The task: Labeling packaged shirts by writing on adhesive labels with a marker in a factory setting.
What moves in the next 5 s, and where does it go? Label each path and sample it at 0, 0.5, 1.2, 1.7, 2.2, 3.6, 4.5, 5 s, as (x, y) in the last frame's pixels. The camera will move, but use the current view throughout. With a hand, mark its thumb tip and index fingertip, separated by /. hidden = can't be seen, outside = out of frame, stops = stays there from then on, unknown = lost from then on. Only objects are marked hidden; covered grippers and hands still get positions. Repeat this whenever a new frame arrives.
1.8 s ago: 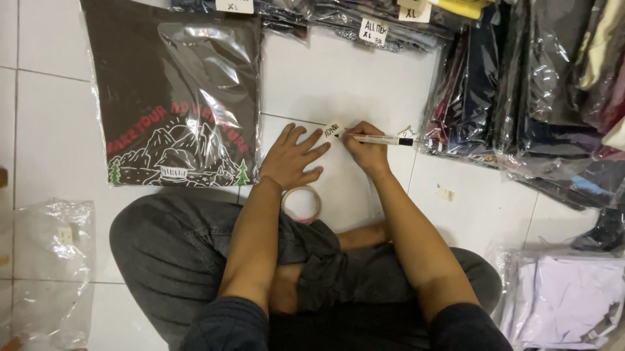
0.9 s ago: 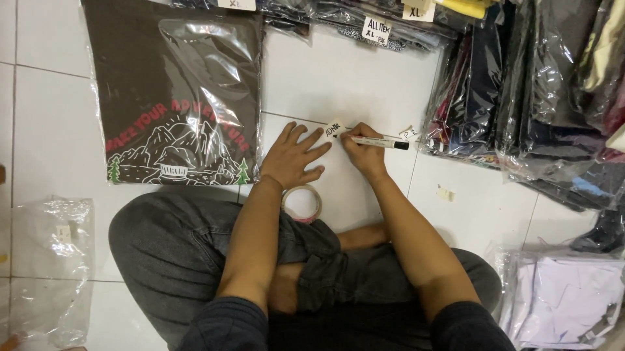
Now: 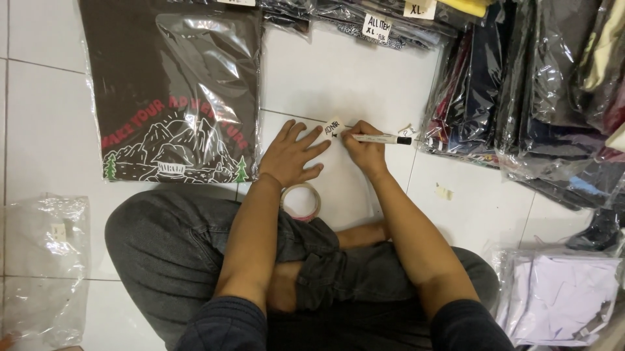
white marker with black end: (378, 138) (375, 139) (377, 139) (378, 138) (382, 136) (442, 233) stops
roll of masking tape: (301, 201) (301, 201) (301, 201) (301, 201) (301, 201) (332, 197) (316, 211) (318, 187)
left hand: (322, 165)/(331, 141) (322, 164)/(331, 141) (322, 164)/(331, 140) (321, 164)/(330, 139) (321, 162)/(330, 139) (312, 186)/(317, 183) (304, 177)/(309, 188) (305, 174)/(310, 189)
right hand: (342, 137)/(348, 140) (343, 136)/(348, 140) (343, 133)/(349, 138) (346, 134)/(351, 140) (350, 130)/(354, 136) (352, 194)/(348, 180) (339, 235)/(335, 205) (338, 216)/(341, 200)

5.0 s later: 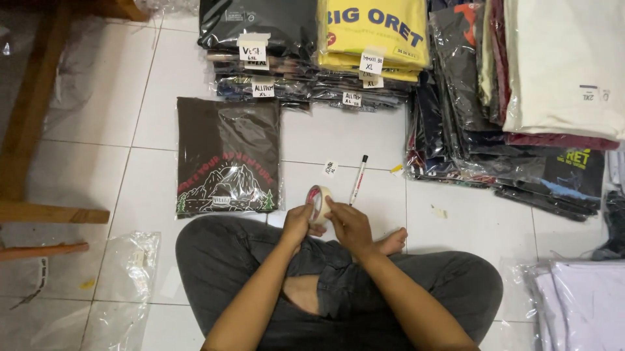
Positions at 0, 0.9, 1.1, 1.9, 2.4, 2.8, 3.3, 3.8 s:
roll of masking tape: (318, 205) (321, 224) (315, 218) (315, 210) stops
left hand: (310, 201)/(317, 214) (317, 216)/(322, 214) (309, 206)/(313, 208) (314, 205)/(315, 215) stops
right hand: (329, 214)/(326, 198) (327, 215)/(318, 201) (317, 232)/(316, 197) (325, 213)/(324, 201) (329, 210)/(324, 206) stops

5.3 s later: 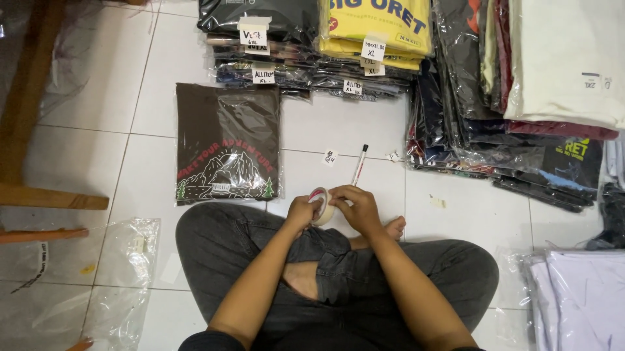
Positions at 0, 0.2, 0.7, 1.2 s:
left hand: (320, 201)/(318, 211) (319, 201)/(318, 210) (321, 202)/(319, 212) (313, 197)/(315, 197)
right hand: (331, 201)/(331, 198) (351, 187)/(348, 190) (336, 200)/(339, 204) (353, 187)/(347, 186)

